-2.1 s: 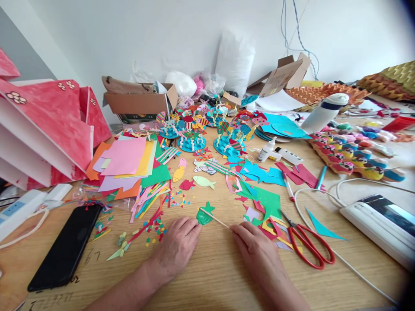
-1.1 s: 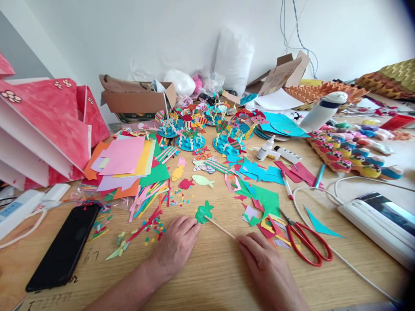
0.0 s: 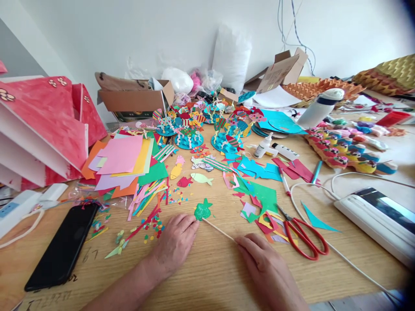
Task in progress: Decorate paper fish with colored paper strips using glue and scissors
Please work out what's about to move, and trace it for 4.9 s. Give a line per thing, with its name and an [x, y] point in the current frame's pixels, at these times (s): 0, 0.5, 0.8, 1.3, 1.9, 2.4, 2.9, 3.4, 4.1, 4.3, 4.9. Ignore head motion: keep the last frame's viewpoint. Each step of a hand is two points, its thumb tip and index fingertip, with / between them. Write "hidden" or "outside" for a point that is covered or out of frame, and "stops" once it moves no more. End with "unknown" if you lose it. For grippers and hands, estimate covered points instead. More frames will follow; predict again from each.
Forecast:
thin wooden stick: [224, 233] [220, 224] [219, 220] [221, 223] [224, 224] [222, 222] [220, 221] [221, 215] [216, 219] stops
left hand: [193, 232]/[201, 224] [193, 232]/[201, 224] [192, 230]/[200, 224] [184, 215]/[194, 214] [188, 213]/[193, 212] [184, 213]/[182, 218] [192, 238]/[197, 221] stops
right hand: [242, 245]/[235, 249] [238, 235]/[231, 239] [238, 230]/[230, 232] [241, 234]/[232, 235] [243, 235]/[236, 239] [241, 233]/[233, 236] [239, 226]/[230, 230] [239, 221]/[231, 224] [233, 225]/[226, 229] [233, 227]/[225, 231] [234, 224]/[226, 227]

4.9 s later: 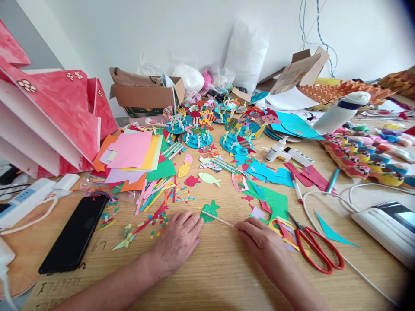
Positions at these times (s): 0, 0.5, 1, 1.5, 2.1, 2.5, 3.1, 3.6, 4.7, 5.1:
thin wooden stick: [223, 221] [224, 220] [224, 218] [226, 219] [233, 226] [238, 232] [238, 231] [236, 232] [225, 220] [228, 221]
right hand: [243, 228]/[233, 230] [242, 226]/[234, 228] [242, 226]/[234, 229] [244, 230]/[235, 231] [252, 238]/[243, 239] [258, 247]/[249, 247] [257, 247]/[247, 246] [257, 246]/[247, 246] [243, 230]/[235, 233] [246, 231]/[239, 235]

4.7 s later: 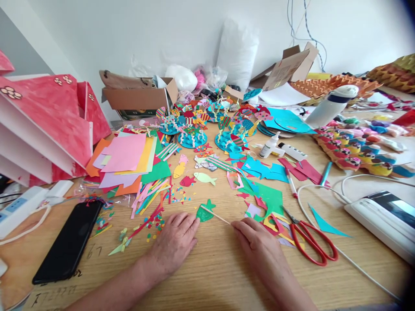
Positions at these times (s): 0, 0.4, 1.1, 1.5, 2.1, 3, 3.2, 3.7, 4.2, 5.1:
thin wooden stick: [221, 219] [224, 219] [218, 224] [220, 224] [220, 221] [242, 231] [230, 229] [226, 233] [231, 226] [235, 229]
right hand: [239, 228]/[231, 231] [242, 229]/[235, 233] [237, 231]/[232, 240] [240, 234]/[234, 241] [239, 231]/[233, 238] [264, 246]/[254, 243] [249, 242]/[240, 242] [247, 245]/[239, 249] [250, 238]/[242, 242] [253, 243]/[244, 243]

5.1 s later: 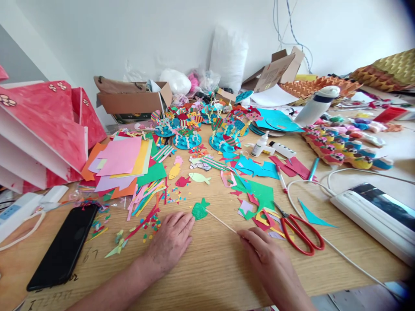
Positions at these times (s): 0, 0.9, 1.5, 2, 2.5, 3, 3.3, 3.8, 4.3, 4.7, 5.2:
thin wooden stick: [226, 225] [316, 211] [316, 197] [314, 201] [303, 204] stops
left hand: [190, 234]/[195, 220] [190, 236]/[196, 221] [188, 235]/[194, 222] [187, 235]/[195, 223] [189, 235]/[195, 224] [188, 235]/[195, 224] [185, 231]/[190, 225] [199, 232]/[193, 237] [143, 195]/[156, 201] [154, 207]/[186, 186] [172, 211]/[200, 189]
right hand: [244, 237]/[236, 238] [328, 223]/[322, 223] [321, 203]/[316, 202] [318, 203]/[316, 203] [230, 209]/[223, 213] [211, 206]/[207, 211] [211, 205]/[207, 210] [219, 200]/[212, 199] [218, 199]/[213, 200] [197, 218]/[187, 217] [181, 213]/[174, 216]

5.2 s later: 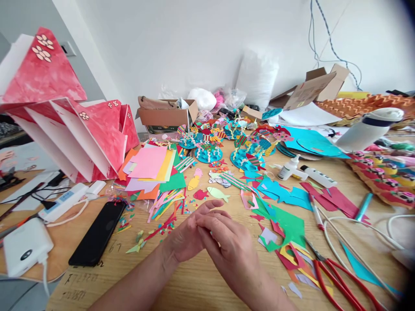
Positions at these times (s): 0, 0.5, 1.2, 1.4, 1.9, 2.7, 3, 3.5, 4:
left hand: [195, 224]/[221, 207] [147, 194]/[171, 184] [142, 190]/[148, 188] [160, 192]/[156, 199] [167, 197]/[170, 199] [171, 194]/[170, 194] [170, 191]/[170, 194] [168, 190]/[169, 194] [163, 185]/[166, 188]
right hand: [201, 227]/[194, 228] [212, 204]/[209, 211] [206, 206]/[202, 210] [202, 230]/[201, 238] [209, 262]/[196, 261] [208, 259]/[199, 261] stops

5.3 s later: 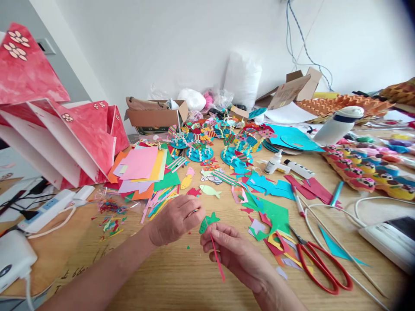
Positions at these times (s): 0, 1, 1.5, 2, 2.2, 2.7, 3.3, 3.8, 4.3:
red paper strip: [217, 257] [223, 240] [221, 235] [227, 233] [228, 233] [230, 234] [225, 235] [231, 228] [238, 232]
left hand: [198, 217]/[205, 215] [208, 215]/[206, 221] [204, 213]/[204, 219] [197, 212]/[197, 213] [192, 205]/[193, 208] [194, 206]/[195, 205] [209, 214]/[209, 219] [198, 210]/[203, 215] [189, 218]/[195, 216]
right hand: [213, 231]/[211, 239] [215, 231]/[220, 242] [225, 238]/[225, 242] [232, 238]/[232, 243] [232, 239]/[232, 244] [234, 239]/[234, 245] [227, 236]/[230, 244] [233, 233]/[236, 240] [240, 234]/[242, 242]

